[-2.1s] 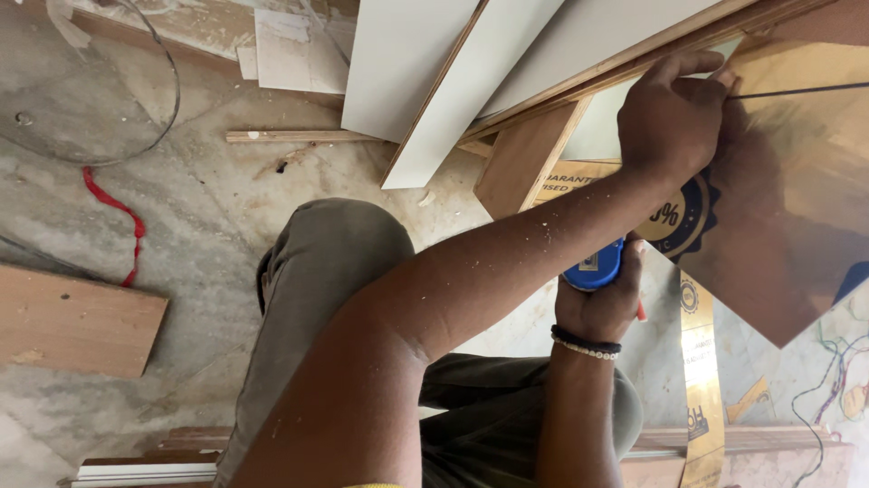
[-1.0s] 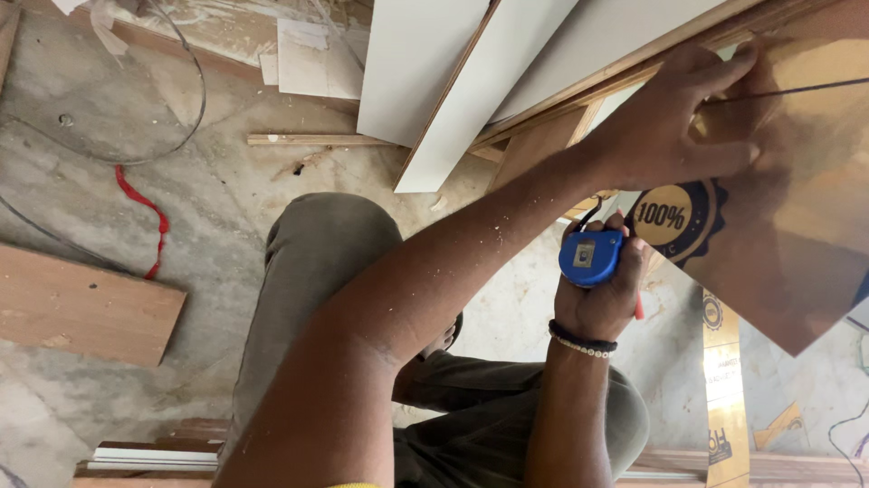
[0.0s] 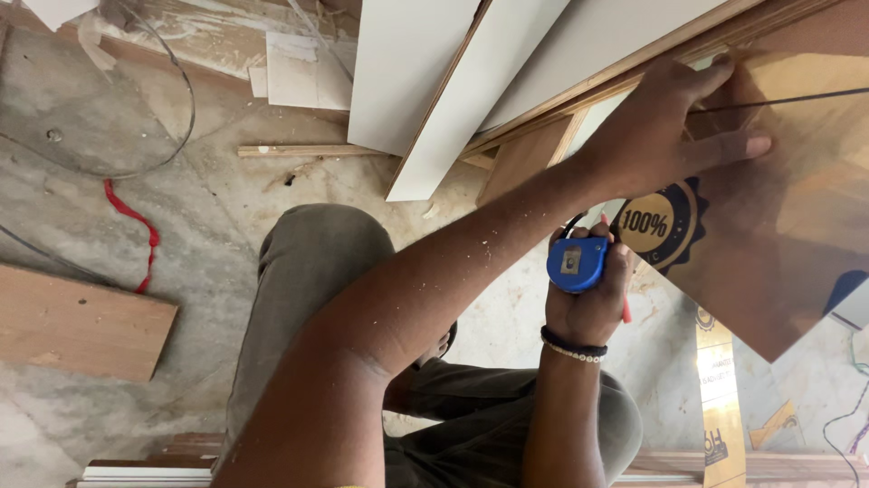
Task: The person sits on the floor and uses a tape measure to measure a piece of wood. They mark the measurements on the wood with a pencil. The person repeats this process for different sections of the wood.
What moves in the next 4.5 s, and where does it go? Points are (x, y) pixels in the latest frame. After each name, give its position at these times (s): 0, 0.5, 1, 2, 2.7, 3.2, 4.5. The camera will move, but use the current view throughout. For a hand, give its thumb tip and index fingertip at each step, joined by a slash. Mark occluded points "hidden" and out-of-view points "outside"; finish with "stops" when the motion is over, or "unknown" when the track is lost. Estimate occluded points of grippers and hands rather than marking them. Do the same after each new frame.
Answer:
blue tape measure: (577, 263) (572, 258) (570, 258) (524, 296) (515, 390) (526, 393) (504, 351)
red pencil: (623, 298) (618, 292) (615, 294) (571, 329) (569, 378) (588, 409) (531, 353)
left hand: (765, 151)/(729, 102) (757, 152)/(722, 59) (756, 155)/(732, 71) (762, 156)/(751, 92) (798, 152)/(741, 136) (809, 158)/(732, 136) (822, 143)/(748, 105)
right hand: (623, 248)/(610, 238) (618, 244)/(608, 223) (616, 244)/(606, 226) (573, 280)/(554, 264) (540, 419)/(532, 405) (560, 464)/(547, 440) (514, 345)/(507, 335)

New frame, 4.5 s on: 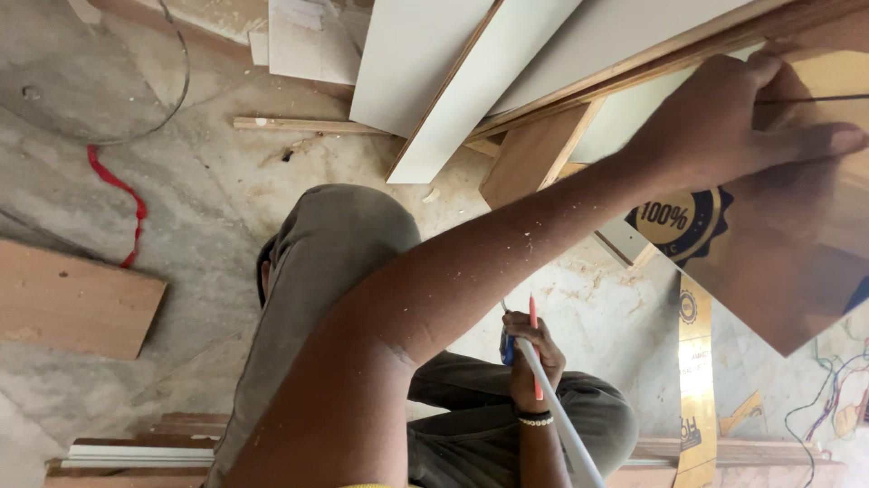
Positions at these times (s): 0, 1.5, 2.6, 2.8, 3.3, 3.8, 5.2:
blue tape measure: (508, 346) (683, 464) (681, 461) (677, 458) (684, 472) (662, 457) (679, 462)
red pencil: (535, 348) (722, 430) (720, 428) (716, 423) (721, 440) (700, 420) (715, 428)
left hand: (854, 152)/(774, 110) (833, 158)/(757, 118) (831, 157)/(755, 114) (836, 159)/(760, 119) (836, 161)/(763, 120) (843, 160)/(771, 115) (843, 161)/(772, 119)
right hand: (519, 340)/(511, 330) (726, 410)/(684, 421) (718, 405)/(681, 416) (714, 400)/(677, 413) (725, 421)/(684, 433) (695, 399)/(661, 409) (718, 406)/(680, 415)

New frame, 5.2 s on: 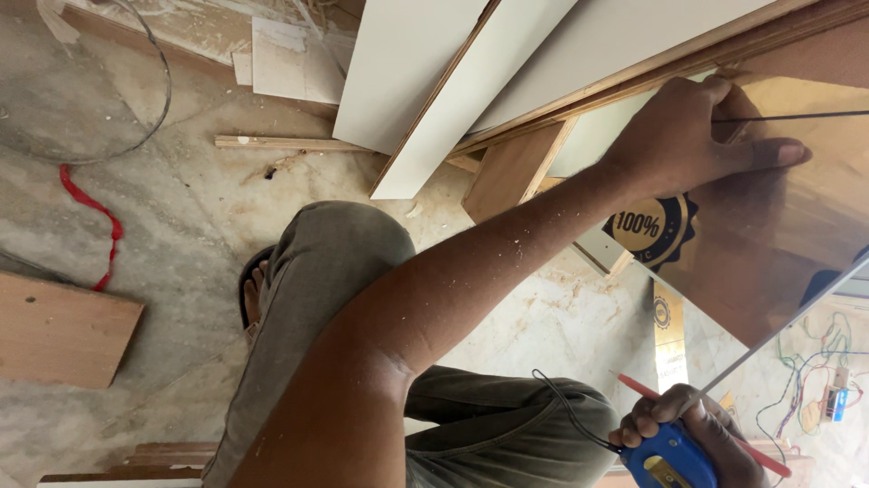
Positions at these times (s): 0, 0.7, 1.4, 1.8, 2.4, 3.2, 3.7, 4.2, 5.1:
blue tape measure: (668, 460) (663, 455) (654, 452) (649, 452) (649, 452) (655, 451) (662, 459) (668, 464) (650, 457)
red pencil: (701, 424) (694, 415) (684, 410) (675, 409) (674, 407) (676, 406) (683, 414) (687, 420) (678, 418)
right hand: (702, 403)/(667, 413) (693, 397)/(662, 409) (686, 392)/(654, 406) (681, 393)/(648, 407) (679, 391)/(646, 406) (683, 394)/(651, 408) (694, 406)/(660, 422) (707, 417)/(669, 429) (689, 404)/(652, 417)

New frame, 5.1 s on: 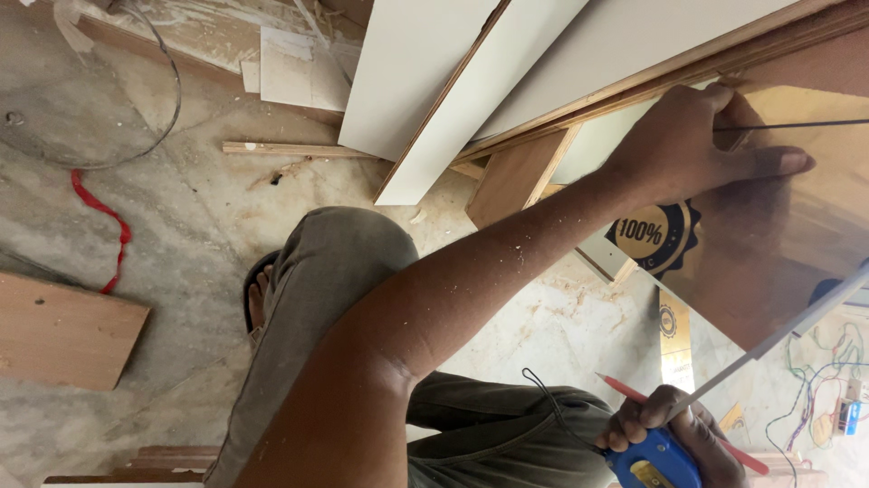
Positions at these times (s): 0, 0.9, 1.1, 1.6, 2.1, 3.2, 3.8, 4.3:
gold laminated wood piece: (752, 209) (755, 209) (755, 209) (754, 210) (756, 211) (756, 208) (760, 185) (705, 199)
blue tape measure: (653, 462) (656, 461) (655, 461) (655, 460) (656, 459) (626, 419) (531, 453) (532, 396)
red pencil: (682, 423) (684, 420) (682, 420) (681, 418) (679, 416) (668, 392) (570, 434) (560, 372)
left hand: (808, 176)/(743, 135) (809, 178)/(744, 137) (809, 178)/(736, 142) (809, 180)/(748, 130) (807, 179)/(744, 130) (809, 173)/(744, 129) (774, 128)/(700, 144) (643, 129)/(641, 132)
right hand: (693, 409)/(655, 422) (694, 407)/(654, 420) (691, 408)/(651, 420) (690, 402)/(652, 417) (686, 400)/(650, 416) (656, 375)/(627, 384) (556, 412)/(530, 414) (540, 354)/(520, 366)

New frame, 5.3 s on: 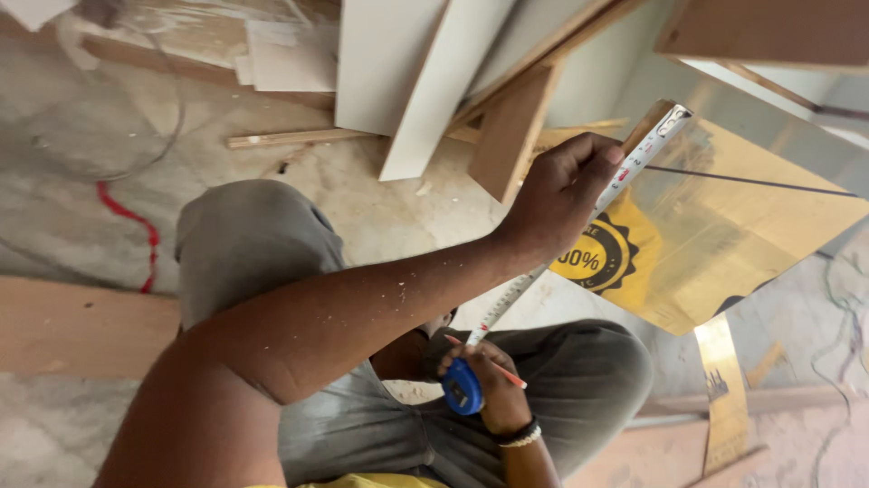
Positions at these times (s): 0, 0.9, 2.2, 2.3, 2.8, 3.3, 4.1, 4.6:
gold laminated wood piece: (693, 217) (667, 299) (639, 293) (634, 281) (629, 310) (630, 376) (589, 363) (584, 370)
blue tape measure: (462, 386) (430, 367) (664, 252) (659, 246) (419, 255) (649, 323) (609, 309) (603, 313)
red pencil: (489, 363) (475, 364) (740, 287) (734, 280) (745, 299) (764, 370) (689, 372) (683, 369)
left hand: (615, 154)/(621, 170) (632, 230)/(635, 225) (645, 251)/(647, 241) (639, 243)/(641, 235) (651, 262)/(652, 247) (590, 334)/(578, 302) (564, 298)/(555, 289) (556, 305)/(535, 305)
right hand: (472, 347)/(459, 353) (452, 343)/(437, 339) (698, 233)/(708, 230) (690, 244)/(702, 235) (710, 267)/(715, 267) (735, 331)/(730, 320) (679, 334)/(668, 323) (667, 335)/(664, 326)

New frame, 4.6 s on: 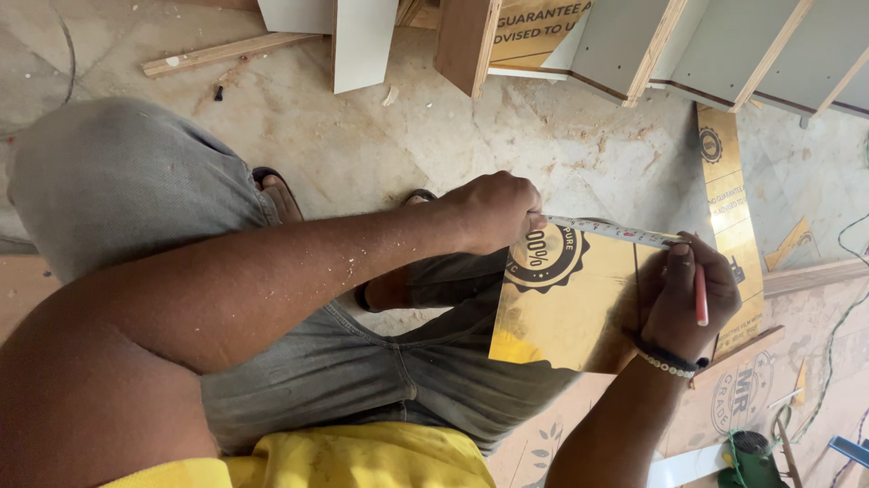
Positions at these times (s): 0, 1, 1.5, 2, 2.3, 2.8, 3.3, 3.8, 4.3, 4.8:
red pencil: (699, 286) (697, 292) (690, 287) (694, 283) (727, 300) (709, 324) (690, 284) (691, 286) (675, 280) (679, 286)
left hand: (547, 224)/(523, 227) (549, 225)/(521, 214) (539, 227)/(510, 219) (533, 230)/(510, 240) (527, 230)/(505, 243) (528, 230)/(504, 244) (525, 233)/(503, 243) (530, 230)/(510, 225) (530, 221)/(516, 220) (522, 230)/(504, 247)
right hand: (681, 247)/(679, 237) (677, 253)/(677, 253) (673, 250)/(674, 248) (675, 250)/(673, 248) (746, 289)/(739, 249) (694, 272)/(681, 256) (675, 246)/(673, 233) (679, 239)/(667, 238) (666, 240)/(652, 244) (684, 247)/(682, 238)

